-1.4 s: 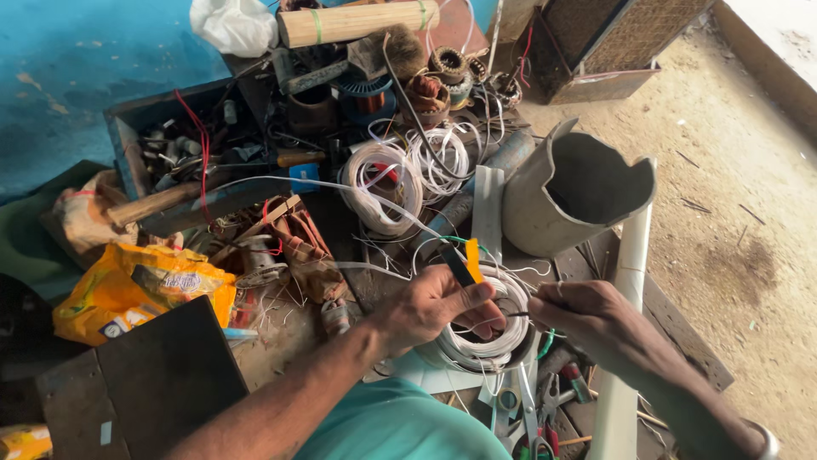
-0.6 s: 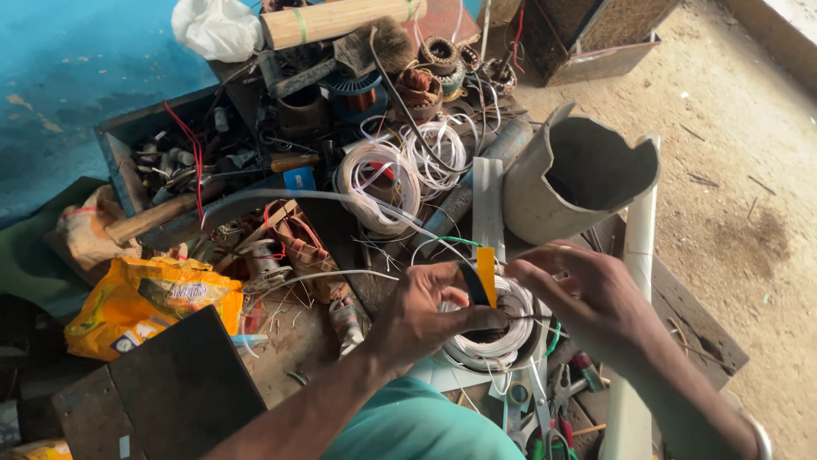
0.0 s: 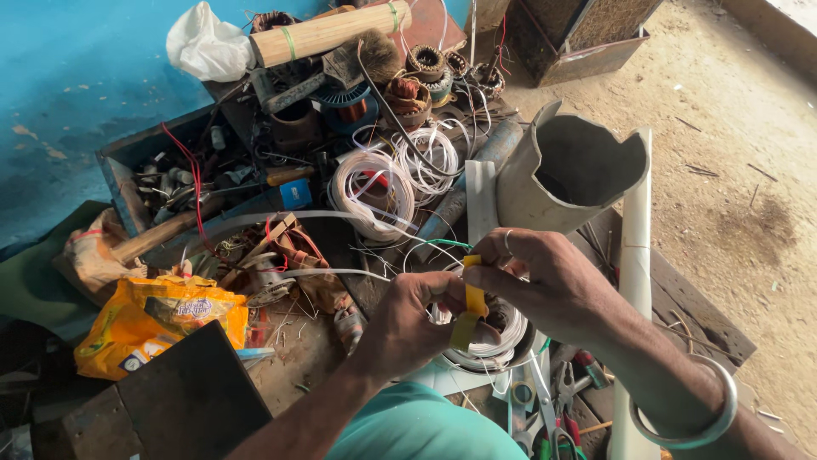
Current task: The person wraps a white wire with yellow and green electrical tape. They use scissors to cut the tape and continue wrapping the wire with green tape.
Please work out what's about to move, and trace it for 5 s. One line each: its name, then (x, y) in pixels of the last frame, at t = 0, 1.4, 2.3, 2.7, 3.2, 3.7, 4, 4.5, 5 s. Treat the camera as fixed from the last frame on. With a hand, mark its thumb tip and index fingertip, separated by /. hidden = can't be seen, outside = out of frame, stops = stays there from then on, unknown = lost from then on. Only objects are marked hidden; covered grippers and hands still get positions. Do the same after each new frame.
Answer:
yellow-backed tape strip: (474, 300) (467, 297) (453, 291) (487, 319) (472, 336) (471, 353) (479, 343) (506, 275) (511, 362)
white wire with black taped joint: (492, 319) (492, 308) (495, 306) (490, 309) (477, 312) (497, 317) (477, 310) (492, 315) (506, 320)
left hand: (494, 343)/(482, 317) (494, 326)/(478, 301) (486, 305)/(482, 280) (497, 294)/(487, 297) (470, 278)/(468, 273) (464, 320)/(474, 327) (467, 313)/(475, 320) (489, 337)/(484, 306) (476, 333)/(494, 335)
right hand: (472, 277)/(472, 273) (513, 310)/(495, 298) (509, 319)/(493, 306) (509, 322)/(490, 305) (489, 325)/(481, 307) (510, 327)/(497, 295) (477, 333)/(474, 305) (499, 316)/(517, 305) (511, 340)/(495, 304)

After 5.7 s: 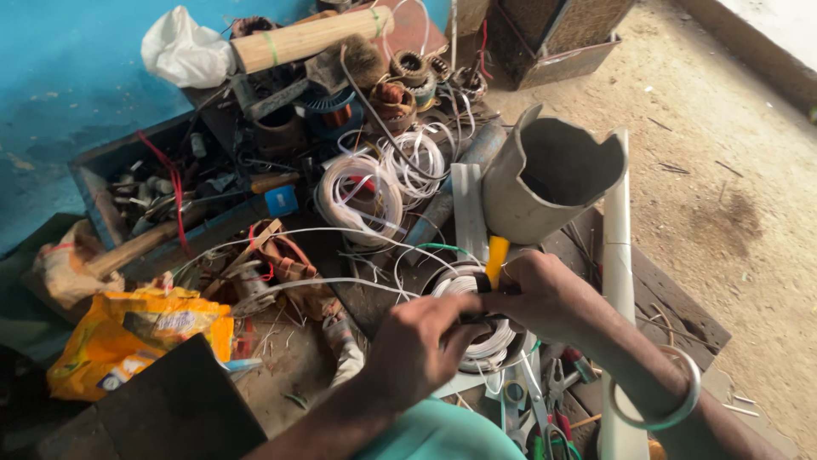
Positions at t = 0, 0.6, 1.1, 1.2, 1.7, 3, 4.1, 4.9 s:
yellow-backed tape strip: (495, 261) (510, 380) (505, 259) (514, 266) (525, 376) (513, 250) (460, 256) (530, 261)
white wire with black taped joint: (483, 307) (473, 319) (486, 306) (484, 314) (481, 326) (504, 334) (481, 319) (480, 314)
left hand: (479, 330)/(477, 308) (464, 321)/(474, 326) (479, 326)/(482, 304) (476, 322)/(478, 305) (469, 326)/(482, 333) (483, 341)/(488, 335) (483, 336)/(476, 316) (467, 322)/(475, 322)
right hand: (480, 302)/(505, 309) (481, 346)/(466, 328) (481, 301)/(496, 313) (488, 286)/(493, 287) (479, 358)/(488, 334) (507, 287)/(507, 272) (484, 305)/(502, 311) (492, 288)/(492, 301)

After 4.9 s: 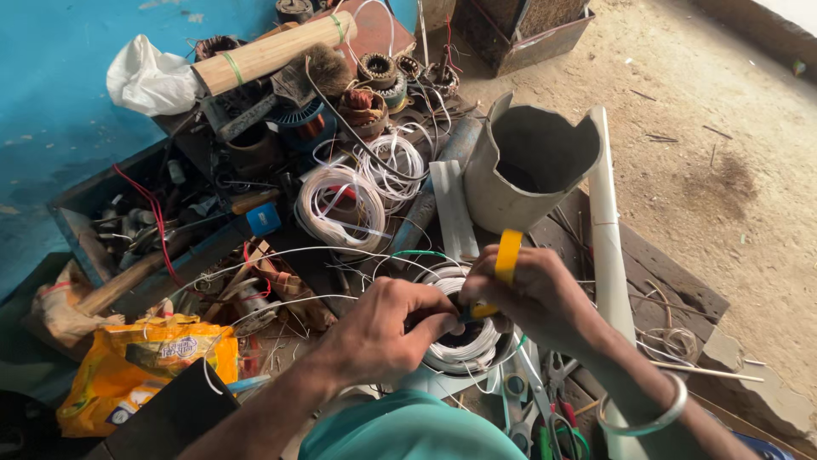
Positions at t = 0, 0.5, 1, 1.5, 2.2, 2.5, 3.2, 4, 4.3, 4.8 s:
yellow-backed tape strip: (507, 258) (531, 337) (476, 346) (489, 256) (545, 297) (579, 323) (510, 254) (481, 342) (445, 265) (499, 344)
white wire with black taped joint: (462, 316) (476, 305) (480, 314) (470, 335) (462, 324) (479, 318) (486, 320) (470, 322) (467, 313) (474, 308)
left hand: (449, 325)/(459, 324) (458, 317)/(463, 324) (457, 336)/(471, 335) (464, 357)/(457, 339) (459, 328)/(470, 341) (457, 322)/(465, 330) (475, 336)/(469, 330) (467, 326)/(478, 336) (472, 326)/(468, 298) (463, 303)/(472, 326)
right hand: (472, 289)/(474, 301) (523, 372)/(493, 359) (481, 330)/(479, 294) (467, 308)/(480, 313) (473, 343)/(471, 330) (510, 318)/(506, 304) (481, 290)/(482, 290) (494, 313)/(504, 314) (460, 303)/(479, 318) (485, 333)/(490, 316)

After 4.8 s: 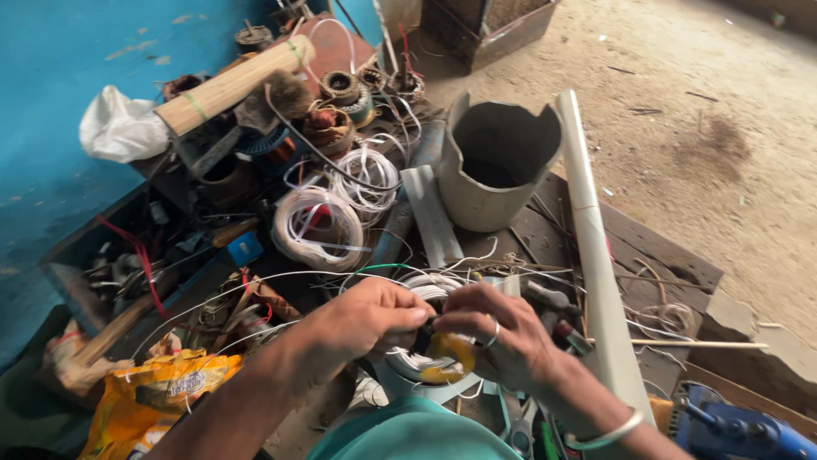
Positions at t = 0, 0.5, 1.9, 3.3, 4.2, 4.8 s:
yellow-backed tape strip: (452, 355) (453, 289) (541, 247) stops
white wire with black taped joint: (434, 318) (445, 311) (456, 319) (441, 314) (446, 303) (444, 299)
left hand: (425, 314)/(437, 336) (441, 328)/(436, 297) (438, 325)/(443, 334) (441, 335)/(422, 318) (446, 322)/(437, 292) (443, 298)/(449, 320)
right hand: (446, 343)/(445, 326) (442, 283)/(445, 281) (476, 345)/(487, 299) (440, 287)/(449, 305) (441, 284)/(449, 304) (447, 297)/(458, 291)

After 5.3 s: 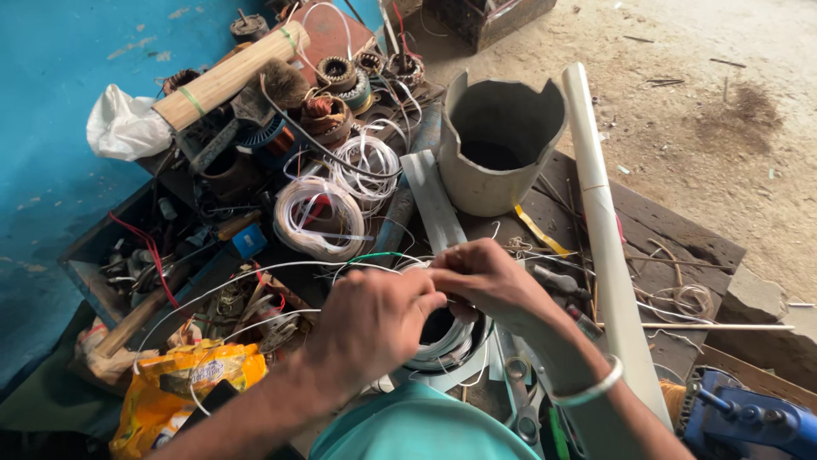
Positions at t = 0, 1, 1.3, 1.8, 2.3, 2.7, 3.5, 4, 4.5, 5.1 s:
white wire with black taped joint: (444, 296) (440, 300) (441, 282) (422, 301) (434, 297) (439, 299) (460, 298) (446, 293) (426, 303) (408, 316)
green electrical tape roll: hidden hidden hidden hidden hidden hidden hidden hidden (600, 411) (576, 312)
left hand: (441, 296)/(433, 290) (430, 310)/(424, 315) (413, 290)/(414, 285) (436, 287)/(429, 310) (438, 324)/(421, 301) (435, 306)/(434, 322) (459, 309)/(430, 311) (453, 292)/(422, 315) (428, 324)/(415, 271) (377, 349)/(393, 341)
right hand: (430, 276)/(428, 286) (452, 294)/(444, 293) (448, 289)/(443, 288) (450, 301)/(448, 295) (452, 293)/(448, 292) (449, 301)/(448, 295) (570, 283)/(567, 278) (582, 372)/(585, 363) (600, 426)/(609, 405) (581, 333)/(559, 316)

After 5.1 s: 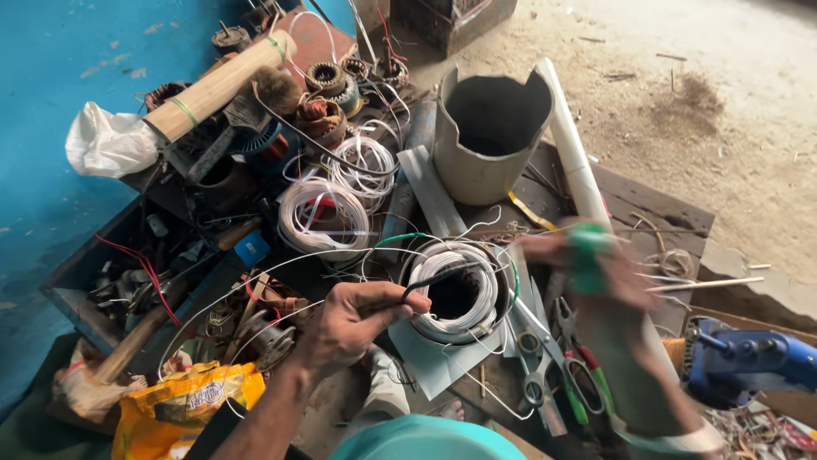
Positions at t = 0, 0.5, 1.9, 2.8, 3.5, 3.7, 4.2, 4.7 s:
white wire with black taped joint: (437, 277) (410, 303) (440, 270) (457, 279) stops
green electrical tape roll: (587, 257) (507, 187) (454, 361) (450, 310) (446, 319) (450, 326) (466, 313) (457, 326)
left hand: (410, 312)/(424, 303) (399, 313)/(419, 297) (418, 329)/(428, 334) (420, 314)/(425, 303) (415, 310)/(421, 302) (418, 309)/(423, 304) (423, 314)/(426, 289) (421, 314)/(426, 302)
right hand: (595, 274)/(571, 265) (518, 167)/(493, 176) (466, 336)/(461, 325) (474, 334)/(465, 313) (472, 349)/(461, 331) (478, 349)/(468, 333) (486, 334)/(477, 321) (489, 346)/(483, 336)

